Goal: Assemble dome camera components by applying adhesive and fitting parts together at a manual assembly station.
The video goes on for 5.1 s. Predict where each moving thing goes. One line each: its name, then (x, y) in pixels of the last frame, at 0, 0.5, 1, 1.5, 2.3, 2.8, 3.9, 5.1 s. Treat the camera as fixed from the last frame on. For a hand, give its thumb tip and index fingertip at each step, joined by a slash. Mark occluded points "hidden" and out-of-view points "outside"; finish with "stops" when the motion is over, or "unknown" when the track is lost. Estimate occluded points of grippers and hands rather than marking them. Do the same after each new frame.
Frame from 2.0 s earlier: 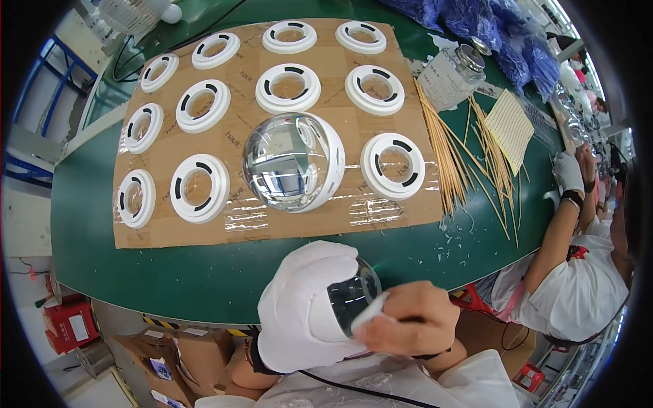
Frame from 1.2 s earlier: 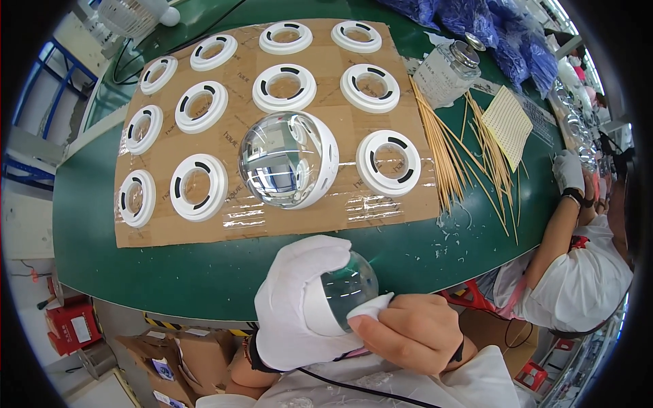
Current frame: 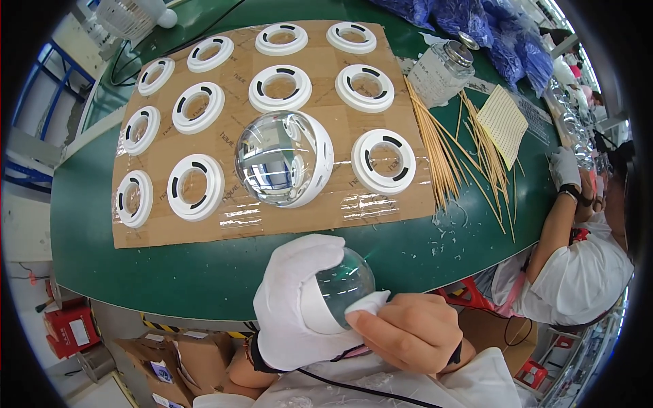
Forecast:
small white wiping cloth: (367, 304) (371, 312) (371, 310) (367, 297) (377, 309) (372, 318) (370, 313) (362, 317)
right hand: (365, 322)/(358, 316) (364, 337)/(357, 328) (366, 329)/(358, 323) (366, 328)/(360, 321) (358, 318)/(358, 304) (354, 324)/(378, 318) (364, 310)/(406, 305) (361, 316)/(401, 319)

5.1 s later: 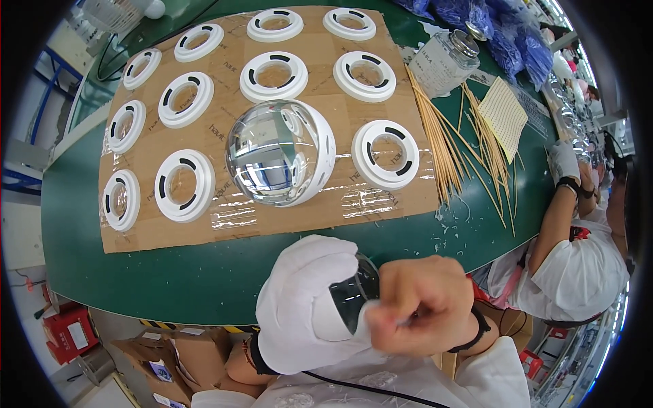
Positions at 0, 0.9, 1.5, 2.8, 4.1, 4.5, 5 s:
clear glass globe with white base: (345, 296) (345, 293) (349, 295) (349, 293) (356, 296) (360, 298) (362, 298)
small white wiping cloth: (366, 319) (367, 324) (366, 331) (379, 319) (387, 322) (381, 323) (384, 328)
left hand: (379, 314)/(348, 259) (377, 313)/(349, 258) (381, 316)/(354, 261) (378, 310)/(351, 264) (381, 313)/(357, 270) (384, 313)/(363, 270) (381, 315)/(362, 273)
right hand: (365, 318)/(407, 320) (367, 314)/(406, 317) (366, 322)/(404, 325) (374, 321)/(413, 309) (373, 327)/(406, 321) stops

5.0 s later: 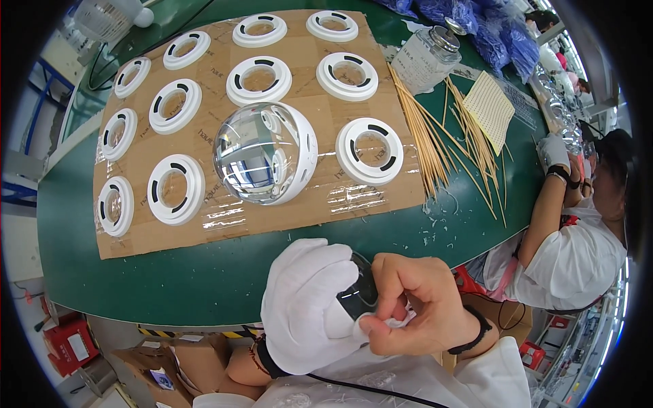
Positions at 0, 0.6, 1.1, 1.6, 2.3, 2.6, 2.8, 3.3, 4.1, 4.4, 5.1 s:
clear glass globe with white base: (352, 294) (338, 289) (332, 285) (325, 285) (328, 285) stops
small white wiping cloth: (375, 322) (357, 312) (366, 303) (354, 297) (358, 291) (360, 294) (363, 295) (356, 287) (354, 297) (355, 298) (354, 307)
left hand: (373, 311)/(349, 268) (369, 301)/(335, 254) (368, 308)/(326, 247) (360, 305)/(317, 245) (363, 308)/(321, 249) (361, 308)/(321, 248) (368, 308)/(326, 247) unknown
right hand: (362, 327)/(393, 314) (349, 308)/(371, 293) (387, 316)/(360, 322) (347, 332)/(340, 325) (347, 329)/(352, 317) (347, 322)/(349, 318) (355, 320)/(354, 323) (347, 312)/(350, 315) (355, 320)/(345, 323) (359, 317)/(345, 325) (364, 325)/(342, 337)

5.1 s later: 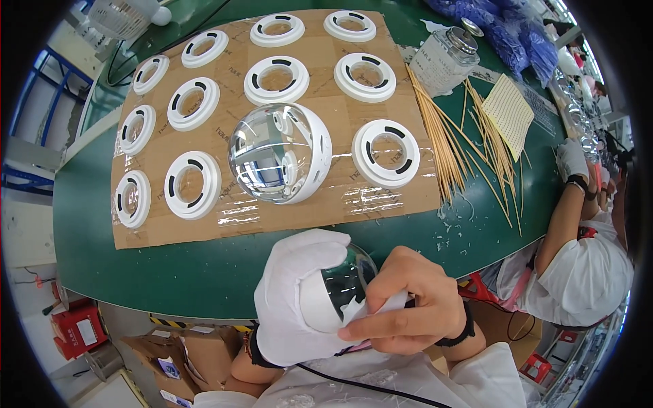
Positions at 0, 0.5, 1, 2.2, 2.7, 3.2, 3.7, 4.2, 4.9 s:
small white wiping cloth: (362, 308) (364, 266) (372, 304) (369, 294) (373, 309) (370, 300) (376, 281) (372, 309) (376, 298)
right hand: (371, 326)/(347, 336) (370, 292)/(356, 276) (359, 321)/(353, 323) (361, 310)/(354, 313) (367, 324)/(356, 330) (361, 318)/(352, 320) (365, 305)/(356, 303) (363, 320)/(350, 325) (368, 314)/(356, 317)

